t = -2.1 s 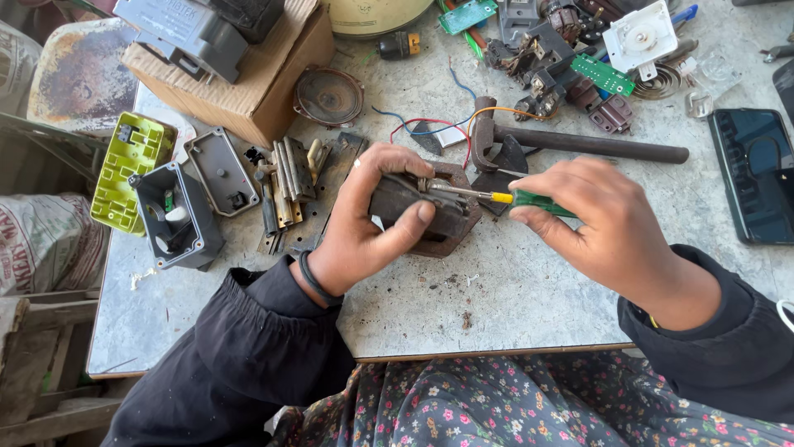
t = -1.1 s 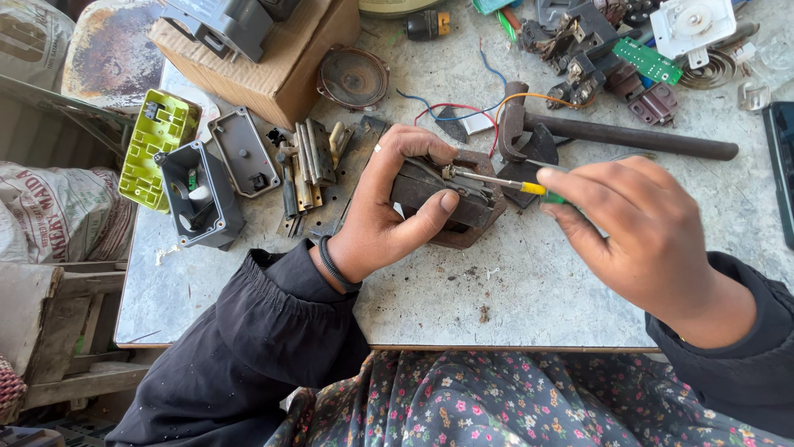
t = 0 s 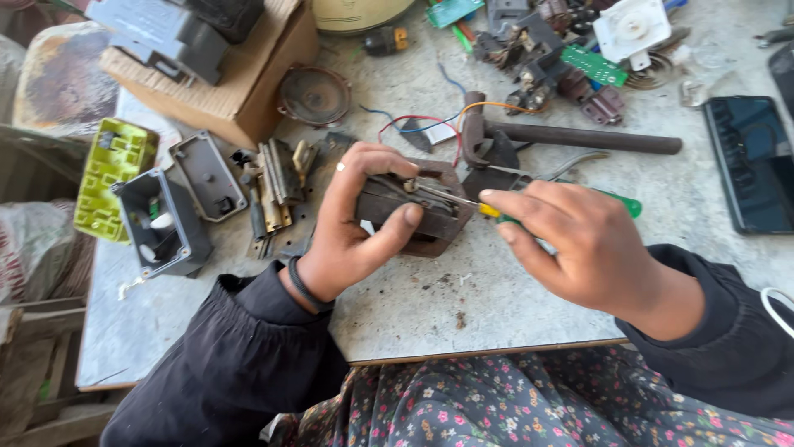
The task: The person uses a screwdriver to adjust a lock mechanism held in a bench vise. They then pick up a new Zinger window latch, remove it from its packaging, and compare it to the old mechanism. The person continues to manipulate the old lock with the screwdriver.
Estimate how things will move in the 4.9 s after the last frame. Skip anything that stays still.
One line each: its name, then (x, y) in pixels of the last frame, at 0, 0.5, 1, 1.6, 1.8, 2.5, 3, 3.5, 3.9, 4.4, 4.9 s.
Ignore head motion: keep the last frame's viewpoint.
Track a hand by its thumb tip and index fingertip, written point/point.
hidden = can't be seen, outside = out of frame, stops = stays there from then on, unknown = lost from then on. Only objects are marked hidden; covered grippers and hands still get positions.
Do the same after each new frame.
green-handled screwdriver with yellow collar: (491, 212) (491, 202) (488, 208) (495, 198) (501, 181) (494, 215) (500, 207) (492, 202) (488, 203) (483, 201) (498, 197)
old black lock mechanism: (407, 207) (406, 204) (405, 210) (406, 217) (414, 217) (441, 244) (443, 235) (437, 225) (419, 211) (425, 226) (428, 212)
small rusty metal fastener: (411, 185) (410, 181) (415, 186) (417, 192) (424, 197) hidden hidden (486, 210) (492, 226) (487, 254) (487, 254)
left hand: (414, 210)/(406, 172) (415, 207)/(404, 168) (415, 211)/(407, 173) (421, 230)/(412, 181) (428, 234)/(422, 184) (469, 274)/(475, 228) (468, 270)/(476, 226) (459, 257)/(457, 195) (435, 250)/(430, 159) (437, 278)/(446, 180) (441, 267)/(416, 189)
right hand: (502, 231)/(489, 197) (499, 222)/(487, 187) (504, 226)/(484, 192) (522, 210)/(506, 188) (503, 204)/(508, 171) (478, 233)/(476, 216) (478, 232)/(474, 214) (493, 213)/(493, 202) (498, 232)/(495, 216) (488, 226)/(486, 210) (510, 226)/(524, 185)

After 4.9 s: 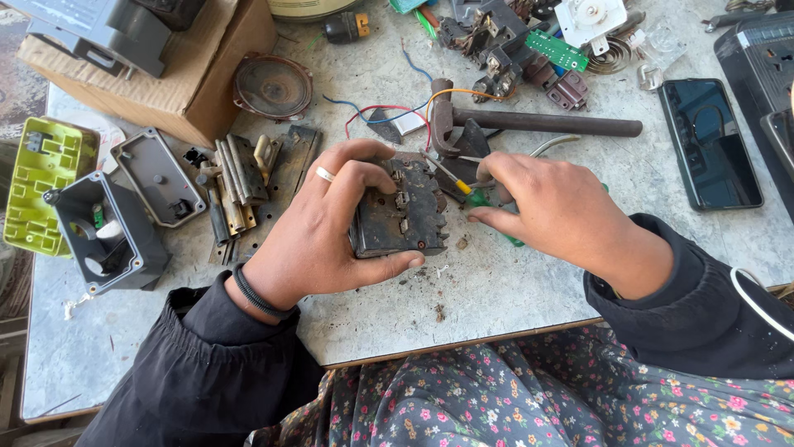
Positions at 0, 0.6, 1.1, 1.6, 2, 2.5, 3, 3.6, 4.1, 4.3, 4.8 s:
green-handled screwdriver with yellow collar: (466, 190) (464, 187) (466, 203) (470, 210) (467, 205) (456, 199) (458, 195) (495, 179) stops
old black lock mechanism: (398, 207) (387, 205) (376, 214) (375, 214) (376, 214) (372, 215) (387, 201) (384, 211) stops
Zinger window latch box: hidden hidden hidden hidden hidden hidden hidden (585, 63) (588, 57) (613, 43) (455, 169)
left hand: (414, 263)/(385, 184) (409, 258)/(388, 152) (401, 267)/(388, 163) (400, 265)/(390, 164) (400, 266)/(391, 161) (400, 265)/(396, 164) (403, 262)/(403, 169) (406, 251)/(392, 149) (390, 212)/(379, 134) (392, 217)/(370, 130) (405, 250)/(353, 123)
right hand: (479, 218)/(491, 176) (490, 195)/(468, 177) (486, 209)/(470, 197) (495, 202)/(471, 207) (493, 199)/(469, 202) (483, 218)/(464, 192) (470, 216)/(460, 188) (624, 67)/(638, 72) (559, 86)/(633, 0) (584, 78)/outside (483, 198)/(470, 140)

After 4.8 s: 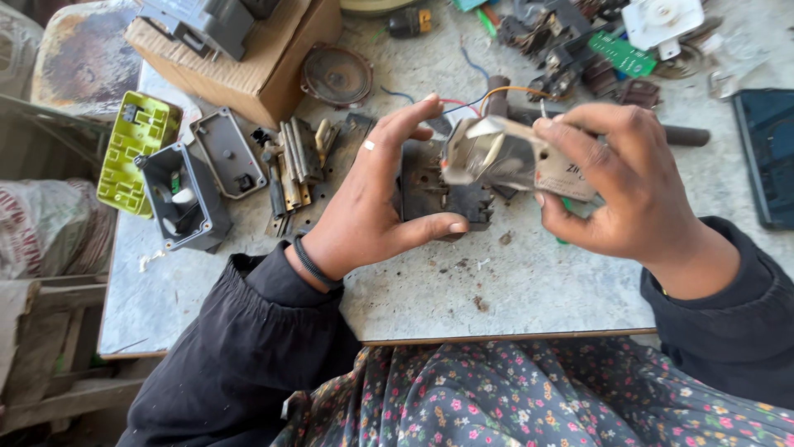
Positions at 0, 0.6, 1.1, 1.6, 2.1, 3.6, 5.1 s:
Zinger window latch box: (521, 156) (498, 171) (496, 166) (506, 170) (509, 167) (502, 169) (503, 168)
left hand: (462, 232)/(428, 102) (468, 211)/(465, 141) (462, 209)/(459, 141) (461, 214)/(459, 149) (461, 223)/(438, 126) (456, 216)/(443, 124) (456, 214)/(440, 134)
right hand: (546, 188)/(544, 126) (501, 207)/(498, 142) (520, 226)/(490, 209) (542, 208)/(574, 119) (542, 198)/(587, 129) (533, 201)/(573, 132) (531, 199)/(567, 135)

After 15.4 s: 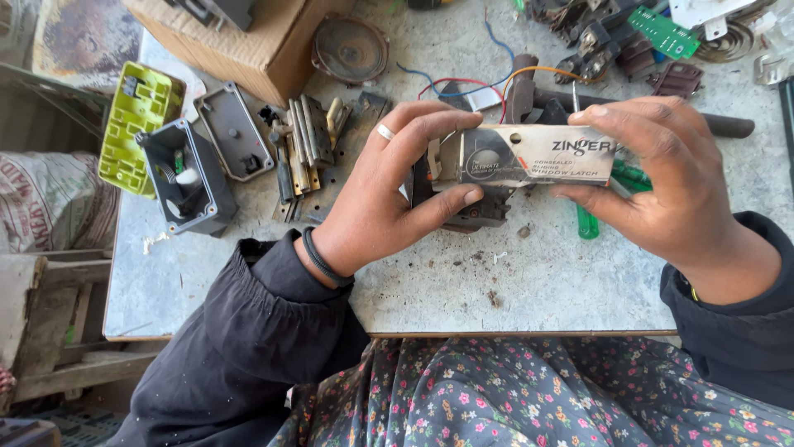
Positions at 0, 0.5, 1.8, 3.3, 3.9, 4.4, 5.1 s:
Zinger window latch box: (524, 156) (522, 158) (546, 143) (537, 151) stops
left hand: (475, 199)/(467, 124) (471, 202)/(470, 118) (458, 183)/(443, 139) (454, 167)/(451, 131) (455, 169)/(449, 138) (459, 178)/(452, 128) (459, 178)/(454, 134)
right hand: (558, 193)/(592, 119) (556, 196)/(589, 121) (575, 183)/(615, 108) (567, 192)/(596, 119) stops

